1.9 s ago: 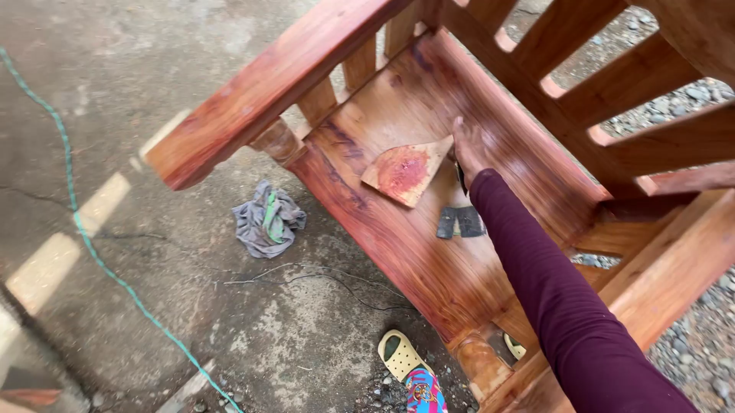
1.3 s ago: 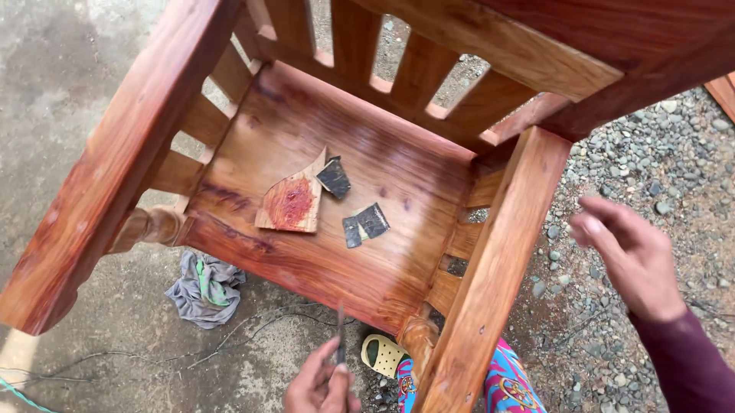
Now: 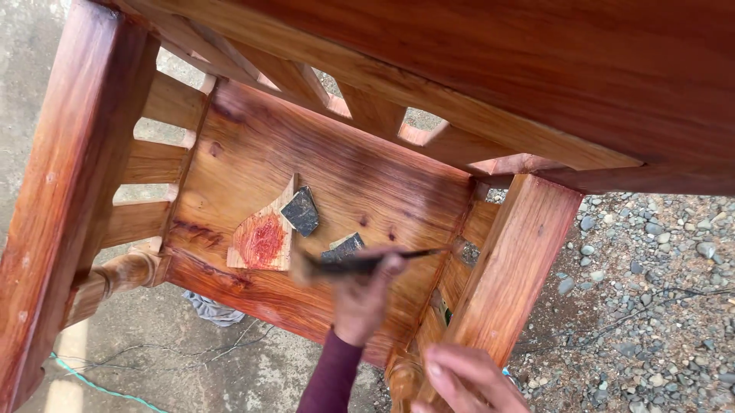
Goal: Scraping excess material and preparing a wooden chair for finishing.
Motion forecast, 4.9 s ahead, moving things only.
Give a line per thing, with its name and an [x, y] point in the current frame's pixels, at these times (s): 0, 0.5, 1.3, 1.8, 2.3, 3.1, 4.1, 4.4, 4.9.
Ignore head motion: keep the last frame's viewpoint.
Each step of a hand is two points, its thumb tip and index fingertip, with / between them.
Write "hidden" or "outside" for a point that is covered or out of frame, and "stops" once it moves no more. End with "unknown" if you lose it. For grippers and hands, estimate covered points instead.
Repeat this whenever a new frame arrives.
black-handled metal chisel: [358, 263] [336, 240] [452, 237] [450, 234] [447, 236] [411, 271] [381, 362] [382, 324] [418, 294]
left hand: [397, 261]/[396, 249] [337, 235]/[346, 230] [444, 239]/[459, 220] [443, 228]/[458, 217] [437, 234]/[453, 222] [417, 270]/[431, 256] outside/[394, 341] [387, 354]/[395, 329] [412, 309]/[415, 283]

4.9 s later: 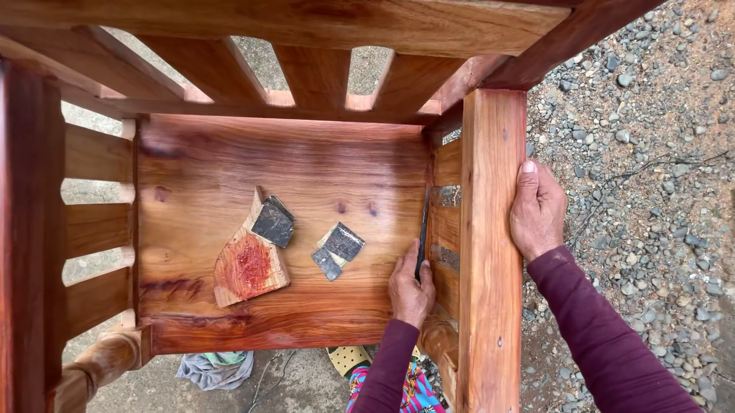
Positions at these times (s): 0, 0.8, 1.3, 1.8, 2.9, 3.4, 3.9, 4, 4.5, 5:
black-handled metal chisel: [421, 247] [423, 232] [425, 232] [424, 222] [423, 223] [419, 218] [422, 211] [422, 206] [419, 220] [420, 210]
left hand: [422, 263]/[414, 238] [426, 257]/[420, 234] [428, 256]/[422, 234] [429, 247]/[422, 226] [428, 247]/[421, 227] [421, 241]/[416, 218] [425, 235]/[419, 214] [424, 229]/[419, 208] [419, 247]/[415, 223] [420, 232]/[417, 214]
right hand: [529, 164]/[514, 172] [526, 162]/[511, 162] [526, 162]/[509, 161] [526, 160]/[510, 162] [525, 159]/[511, 176] [524, 159]/[509, 175] [525, 158]/[511, 174] [525, 158]/[511, 174] [524, 160]/[508, 154] [523, 157]/[507, 175]

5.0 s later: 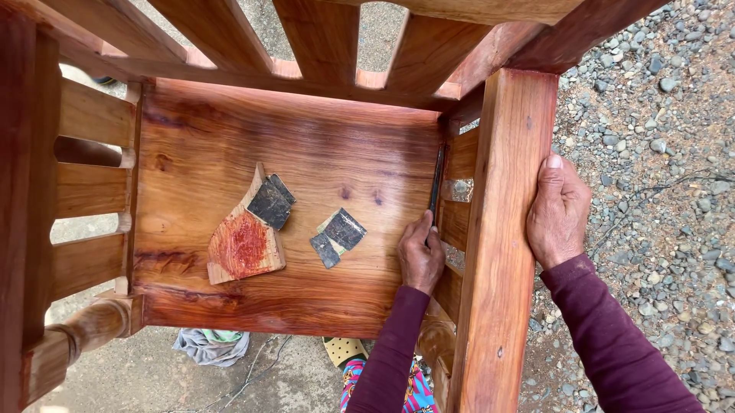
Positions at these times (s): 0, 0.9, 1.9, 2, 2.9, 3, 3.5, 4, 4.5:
black-handled metal chisel: [432, 206] [430, 200] [428, 190] [423, 201] [431, 238] [431, 239] [430, 233] [430, 212] [428, 230]
left hand: [430, 230]/[428, 210] [429, 225]/[426, 206] [427, 215]/[424, 196] [423, 224]/[417, 205] [430, 266]/[427, 245] [430, 265]/[427, 245] [429, 259]/[426, 239] [431, 237]/[426, 220] [428, 257]/[425, 236]

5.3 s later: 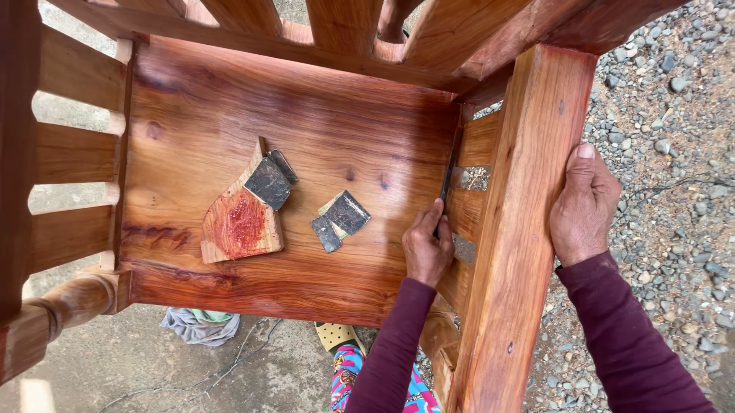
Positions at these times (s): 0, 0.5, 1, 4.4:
black-handled metal chisel: [443, 195] [447, 199] [426, 259] [194, 329]
left hand: [442, 222]/[439, 203] [445, 221]/[443, 202] [423, 279]/[419, 260] [197, 384]/[183, 339]
right hand: [586, 148]/[561, 176] [583, 151]/[560, 179] [583, 152]/[560, 174] [369, 196]/[386, 165]

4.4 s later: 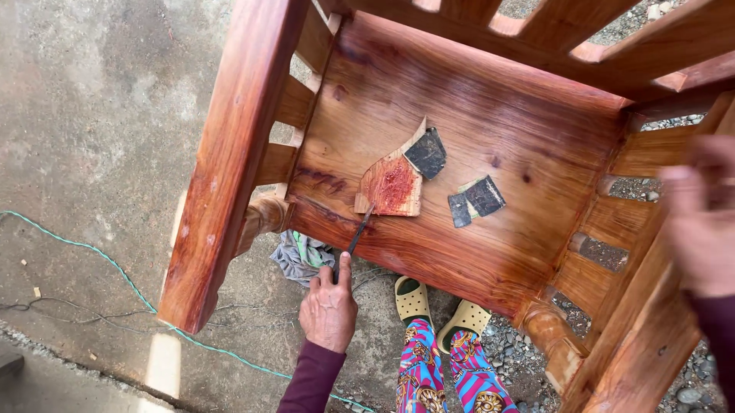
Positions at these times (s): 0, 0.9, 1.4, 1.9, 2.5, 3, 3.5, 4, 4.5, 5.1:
black-handled metal chisel: [350, 249] [357, 296] [356, 247] [355, 268] [533, 296] [558, 283] [558, 279] [560, 277] [563, 276] [565, 267]
thick folded dark sandpaper: [426, 153] [419, 153] [472, 127] stops
left hand: [341, 294]/[342, 253] [353, 304]/[360, 290] [355, 269]/[352, 247] [365, 299]/[353, 271] [517, 326]/[524, 296] [546, 313]/[552, 286] [550, 306]/[554, 283] [549, 304]/[556, 280] [552, 300]/[559, 278] [555, 293]/[560, 272]
right hand: [607, 174]/[629, 153] [429, 166]/[434, 169] [448, 192]/[454, 185] [417, 246]/[425, 235] outside outside outside outside outside outside

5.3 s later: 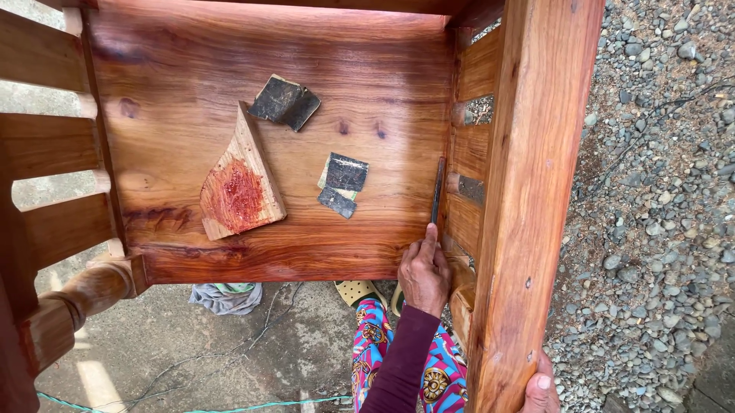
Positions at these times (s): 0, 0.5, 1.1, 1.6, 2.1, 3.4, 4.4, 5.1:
black-handled metal chisel: [434, 219] [433, 202] [433, 199] [432, 197] [431, 203] [418, 280] [419, 254] [415, 274]
left hand: [435, 249]/[430, 224] [435, 229]/[430, 206] [435, 231]/[430, 208] [435, 229]/[429, 206] [433, 234]/[428, 210] [421, 343]/[420, 317] [418, 294]/[415, 268] [413, 304]/[412, 279]

